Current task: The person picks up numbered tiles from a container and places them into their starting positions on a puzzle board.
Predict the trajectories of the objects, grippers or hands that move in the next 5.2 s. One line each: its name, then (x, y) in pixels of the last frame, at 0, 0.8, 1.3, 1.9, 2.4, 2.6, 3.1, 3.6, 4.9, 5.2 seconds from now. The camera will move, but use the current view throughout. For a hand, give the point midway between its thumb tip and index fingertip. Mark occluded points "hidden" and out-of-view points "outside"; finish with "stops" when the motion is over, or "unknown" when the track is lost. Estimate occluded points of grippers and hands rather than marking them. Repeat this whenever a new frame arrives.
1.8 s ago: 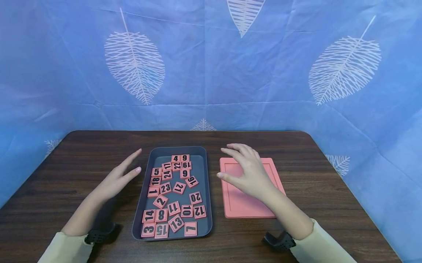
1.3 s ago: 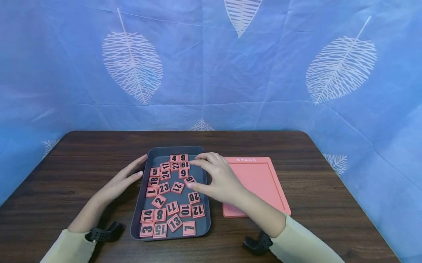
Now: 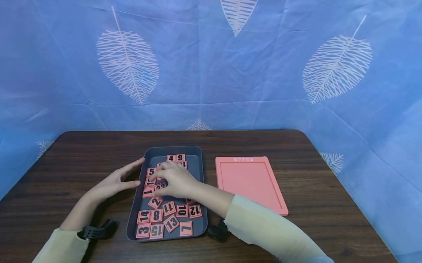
pink number 1 tile: (148, 192) (148, 193) (147, 193) (147, 194) (149, 193) (149, 194) (151, 196) (156, 190) (225, 184) (231, 180)
right hand: (155, 188) (156, 193) (154, 193) (154, 194) (156, 192) (156, 193) (158, 195) (163, 190) (231, 183) (237, 179)

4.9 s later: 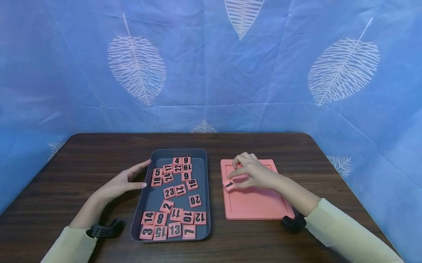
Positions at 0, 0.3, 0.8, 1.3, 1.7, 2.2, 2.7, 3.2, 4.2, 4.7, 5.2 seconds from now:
pink number 1 tile: (229, 185) (235, 181) (236, 175) (232, 172) (231, 169) stops
right hand: (235, 184) (241, 181) (241, 174) (238, 169) (237, 166) (233, 166) (235, 164) (225, 167) (176, 197) (172, 202) (173, 202)

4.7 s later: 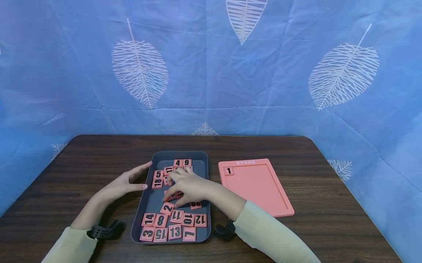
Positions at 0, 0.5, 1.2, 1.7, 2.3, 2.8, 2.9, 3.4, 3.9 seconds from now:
pink number 2 tile: (167, 209) (167, 208) (190, 190) (222, 176) (240, 173) stops
right hand: (173, 204) (174, 204) (198, 190) (230, 178) (247, 173) (246, 171) stops

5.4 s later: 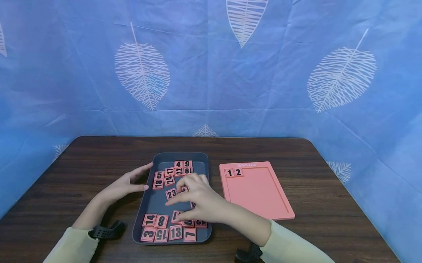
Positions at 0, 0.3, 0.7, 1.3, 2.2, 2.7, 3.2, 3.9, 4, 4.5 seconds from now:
pink number 3 tile: (148, 235) (148, 235) (148, 235) (148, 235) (150, 225) (153, 225) (160, 217) (205, 193) (210, 190) (238, 176)
right hand: (176, 213) (163, 226) (156, 234) (151, 238) (156, 225) (157, 228) (165, 219) (209, 196) (215, 192) (243, 178)

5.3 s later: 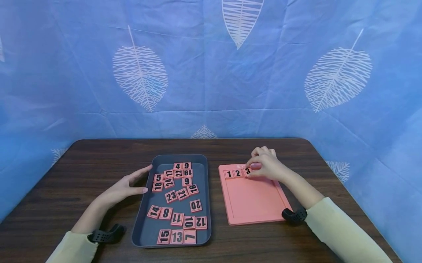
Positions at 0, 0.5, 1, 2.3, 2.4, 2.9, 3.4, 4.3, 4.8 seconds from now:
right hand: (252, 172) (252, 172) (250, 173) (245, 168) (242, 169) (225, 175) (209, 187) (185, 205) (181, 204)

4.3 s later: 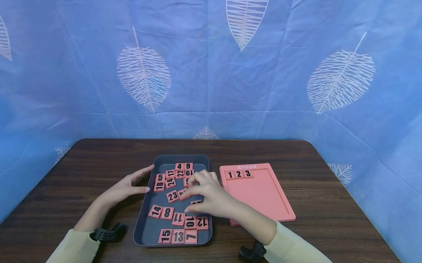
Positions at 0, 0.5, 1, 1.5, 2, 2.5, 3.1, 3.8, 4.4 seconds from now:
pink number 4 tile: (179, 167) (179, 167) (179, 167) (179, 167) (179, 166) (179, 166) (179, 167) (182, 165) (209, 169)
right hand: (187, 205) (183, 204) (185, 179) (186, 166) (185, 165) (185, 167) (185, 168) (188, 165) (216, 170)

